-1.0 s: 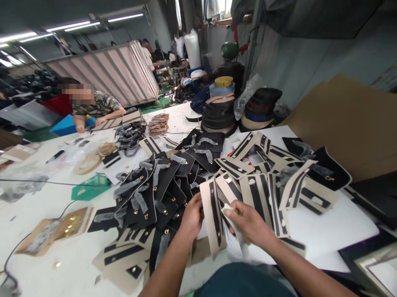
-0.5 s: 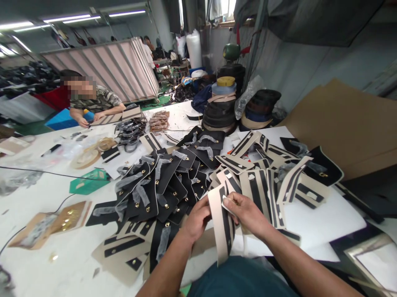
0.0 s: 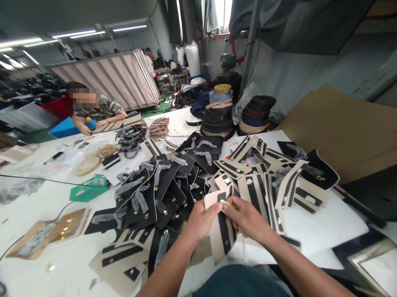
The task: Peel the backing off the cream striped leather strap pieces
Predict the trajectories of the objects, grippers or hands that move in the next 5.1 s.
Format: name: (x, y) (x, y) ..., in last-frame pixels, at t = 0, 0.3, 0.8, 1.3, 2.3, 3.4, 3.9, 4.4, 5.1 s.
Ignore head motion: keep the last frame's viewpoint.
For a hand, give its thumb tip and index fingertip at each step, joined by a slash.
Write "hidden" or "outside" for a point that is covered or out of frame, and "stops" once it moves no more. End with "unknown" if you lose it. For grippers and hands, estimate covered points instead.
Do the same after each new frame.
cream striped leather piece: (221, 224) (223, 223) (211, 225) (210, 222) (229, 187) (265, 154) stops
cream striped leather piece: hidden hidden hidden hidden hidden hidden hidden (214, 166) (222, 240)
white backing wad with small brass tool: (228, 205) (229, 203) (230, 225) (228, 229) (242, 213) hidden hidden (255, 208) (228, 207)
left hand: (223, 204)/(225, 204) (226, 199)/(226, 200) (207, 210)/(201, 203) (218, 235)/(215, 236) (240, 207)/(238, 212) (215, 164)/(220, 156) (208, 162)/(211, 160) (208, 154)/(211, 151) (220, 206)/(224, 207)
right hand: (223, 204)/(230, 214) (226, 204)/(232, 214) (225, 227)/(225, 234) (227, 230)/(233, 239) (240, 213)/(246, 223) unknown

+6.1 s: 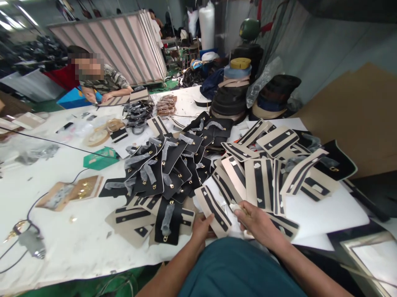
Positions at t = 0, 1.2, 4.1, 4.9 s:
cream striped leather piece: hidden (218, 179) (285, 145) (285, 145)
cream striped leather piece: hidden hidden (224, 162) (212, 184)
white backing wad with small brass tool: (236, 208) (231, 202) (256, 172) (247, 207)
right hand: (236, 209)/(240, 220) (231, 204)/(235, 213) (255, 169)/(255, 185) (246, 204)/(250, 220)

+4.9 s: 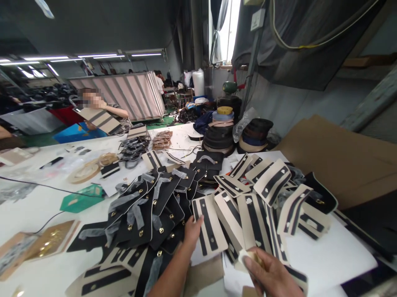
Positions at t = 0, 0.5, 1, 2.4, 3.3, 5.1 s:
cream striped leather piece: (209, 225) (221, 241) (230, 252) (212, 245) (220, 226) hidden
white backing wad with small brass tool: (246, 257) (244, 244) (234, 233) (236, 261) (236, 256) hidden
left hand: (205, 215)/(202, 218) (215, 227)/(215, 221) (224, 241)/(230, 229) (208, 259)/(205, 259) (224, 252)/(227, 250) (197, 177)/(191, 172)
right hand: (244, 254)/(252, 275) (242, 242)/(250, 261) (233, 231)/(242, 248) (231, 261)/(238, 276) (230, 254)/(238, 267) unknown

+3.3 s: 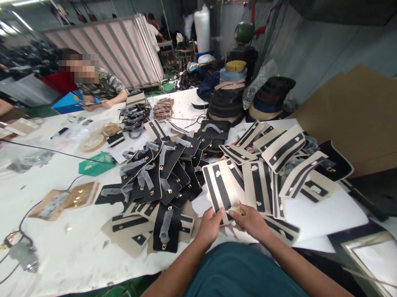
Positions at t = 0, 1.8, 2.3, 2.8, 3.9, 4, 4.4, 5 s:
cream striped leather piece: hidden hidden (184, 134) (186, 137) (222, 199) (225, 200) (232, 203) (209, 216)
white backing wad with small brass tool: (235, 211) hidden hidden (240, 205) (215, 208) (216, 207) (215, 211) (233, 223)
left hand: (225, 208)/(227, 206) (199, 145)/(193, 140) (192, 143)/(190, 138) (180, 138)/(183, 133) (206, 198)/(209, 194) (209, 200)/(212, 194) (209, 199)/(209, 194) (206, 202)/(204, 187)

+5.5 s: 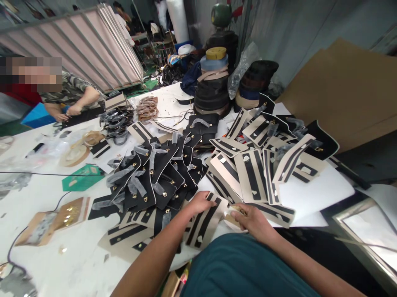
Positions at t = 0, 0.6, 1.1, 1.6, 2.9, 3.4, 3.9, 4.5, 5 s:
cream striped leather piece: (206, 221) (215, 215) (220, 214) (227, 203) (267, 136) stops
cream striped leather piece: hidden hidden hidden hidden (152, 142) (189, 197) (210, 214) (209, 214) (202, 203)
white backing wad with small brass tool: (233, 214) (225, 199) (228, 195) (241, 191) hidden (220, 185) (217, 186) (220, 192) (223, 210)
left hand: (215, 204)/(214, 203) (214, 197)/(217, 192) (220, 195)/(222, 194) (228, 183)/(230, 183) (162, 154)/(163, 149) (187, 176)/(192, 167) (210, 192)/(211, 179) (209, 181)/(214, 173) (193, 189)/(183, 180)
right hand: (231, 212)/(232, 216) (221, 200)/(228, 208) (224, 197)/(229, 207) (237, 197)/(240, 206) unknown

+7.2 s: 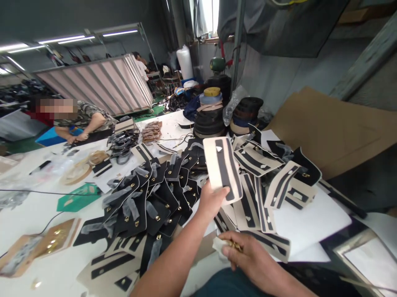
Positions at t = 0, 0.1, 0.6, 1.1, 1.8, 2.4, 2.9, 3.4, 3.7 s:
cream striped leather piece: (222, 170) (249, 154) (273, 163) stops
cream striped leather piece: hidden hidden hidden hidden (198, 184) (200, 192) (198, 213) (195, 226) (195, 226)
white backing wad with small brass tool: (223, 246) (221, 245) (228, 228) (222, 222) (208, 214) (212, 222) (207, 247) (210, 251) (211, 249)
left hand: (230, 189)/(226, 179) (253, 174)/(248, 161) (183, 172)/(177, 165) (170, 170)/(171, 165) (192, 198)/(197, 192) (209, 217)/(206, 208) (205, 229)/(201, 223) (193, 225)/(189, 220) (191, 204)/(190, 205)
right hand: (220, 248)/(218, 252) (221, 246)/(225, 258) (226, 226)/(228, 233) (219, 221)/(228, 233) (206, 211)/(216, 224) (209, 219)/(220, 232) (203, 256)/(207, 264) (205, 255)/(209, 262) (208, 256)/(204, 258)

